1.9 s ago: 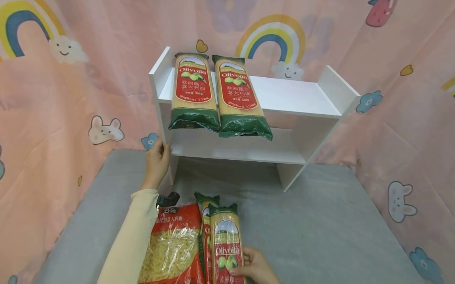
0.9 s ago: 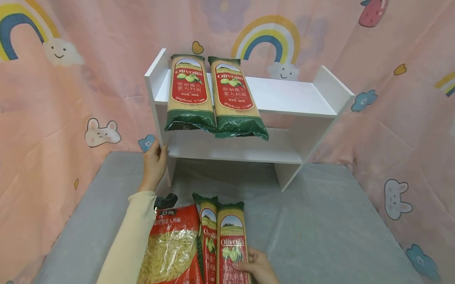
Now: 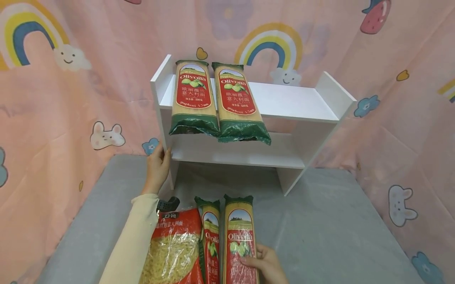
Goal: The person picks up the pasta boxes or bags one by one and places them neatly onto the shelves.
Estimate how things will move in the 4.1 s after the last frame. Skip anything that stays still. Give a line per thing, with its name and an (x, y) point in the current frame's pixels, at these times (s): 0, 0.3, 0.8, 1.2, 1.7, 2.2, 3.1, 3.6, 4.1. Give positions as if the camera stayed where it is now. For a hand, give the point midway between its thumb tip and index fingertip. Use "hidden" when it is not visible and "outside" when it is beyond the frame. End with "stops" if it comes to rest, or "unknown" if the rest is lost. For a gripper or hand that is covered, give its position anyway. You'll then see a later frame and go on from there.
green and yellow spaghetti pack: (240, 248) (245, 244) (254, 235) (261, 225) (268, 219) (274, 213) (291, 171) (289, 142) (290, 110)
right hand: (246, 250) (251, 244) (260, 233) (269, 221) (275, 214) (282, 208) (300, 165) (298, 135) (298, 105)

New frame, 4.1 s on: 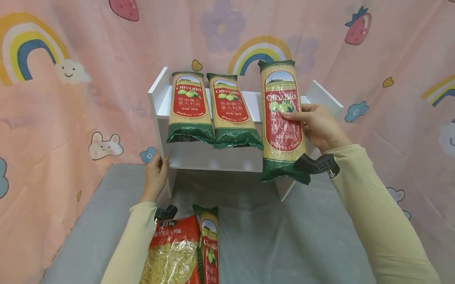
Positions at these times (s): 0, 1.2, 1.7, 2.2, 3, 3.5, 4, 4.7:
green and yellow spaghetti pack: (282, 117) (274, 109) stops
right hand: (288, 111) (285, 109) (301, 120) (299, 128) (304, 139) (280, 187) (259, 215) (239, 240)

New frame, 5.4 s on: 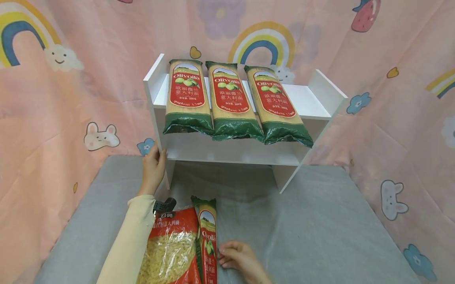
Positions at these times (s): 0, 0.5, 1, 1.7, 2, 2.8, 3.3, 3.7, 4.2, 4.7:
right hand: (225, 247) (223, 249) (222, 250) (219, 251) (216, 253) (218, 250) (216, 253) stops

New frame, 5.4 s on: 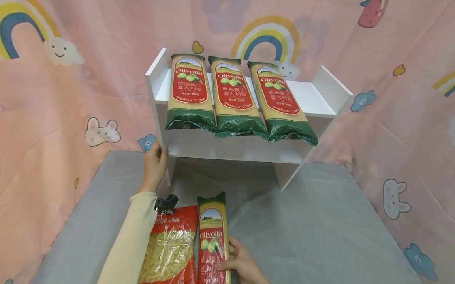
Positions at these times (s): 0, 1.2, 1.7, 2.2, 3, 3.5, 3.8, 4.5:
green and yellow spaghetti pack: (213, 245) (211, 225) (212, 217) (214, 193) (210, 169) (211, 163) (209, 159) (209, 158)
right hand: (224, 247) (223, 222) (223, 213) (225, 189) (223, 168) (223, 164) stops

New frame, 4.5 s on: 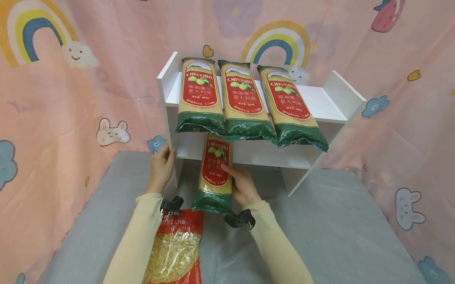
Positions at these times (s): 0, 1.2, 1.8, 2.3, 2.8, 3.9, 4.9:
green and yellow spaghetti pack: (216, 161) (213, 144) stops
right hand: (229, 164) (228, 170) (227, 164) (227, 165) (229, 187) (204, 244) (195, 248)

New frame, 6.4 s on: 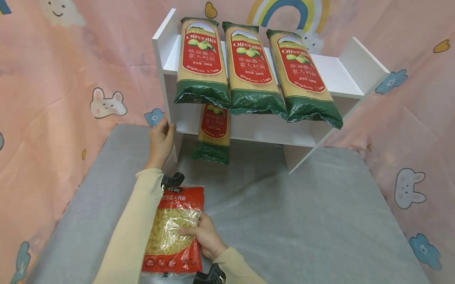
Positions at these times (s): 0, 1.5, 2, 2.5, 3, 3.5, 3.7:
red bag of fusilli pasta: (173, 229) (204, 228) (222, 220) (248, 207) (268, 190) (273, 191) (273, 192)
right hand: (189, 219) (223, 217) (241, 211) (267, 200) (290, 185) (293, 183) (294, 185)

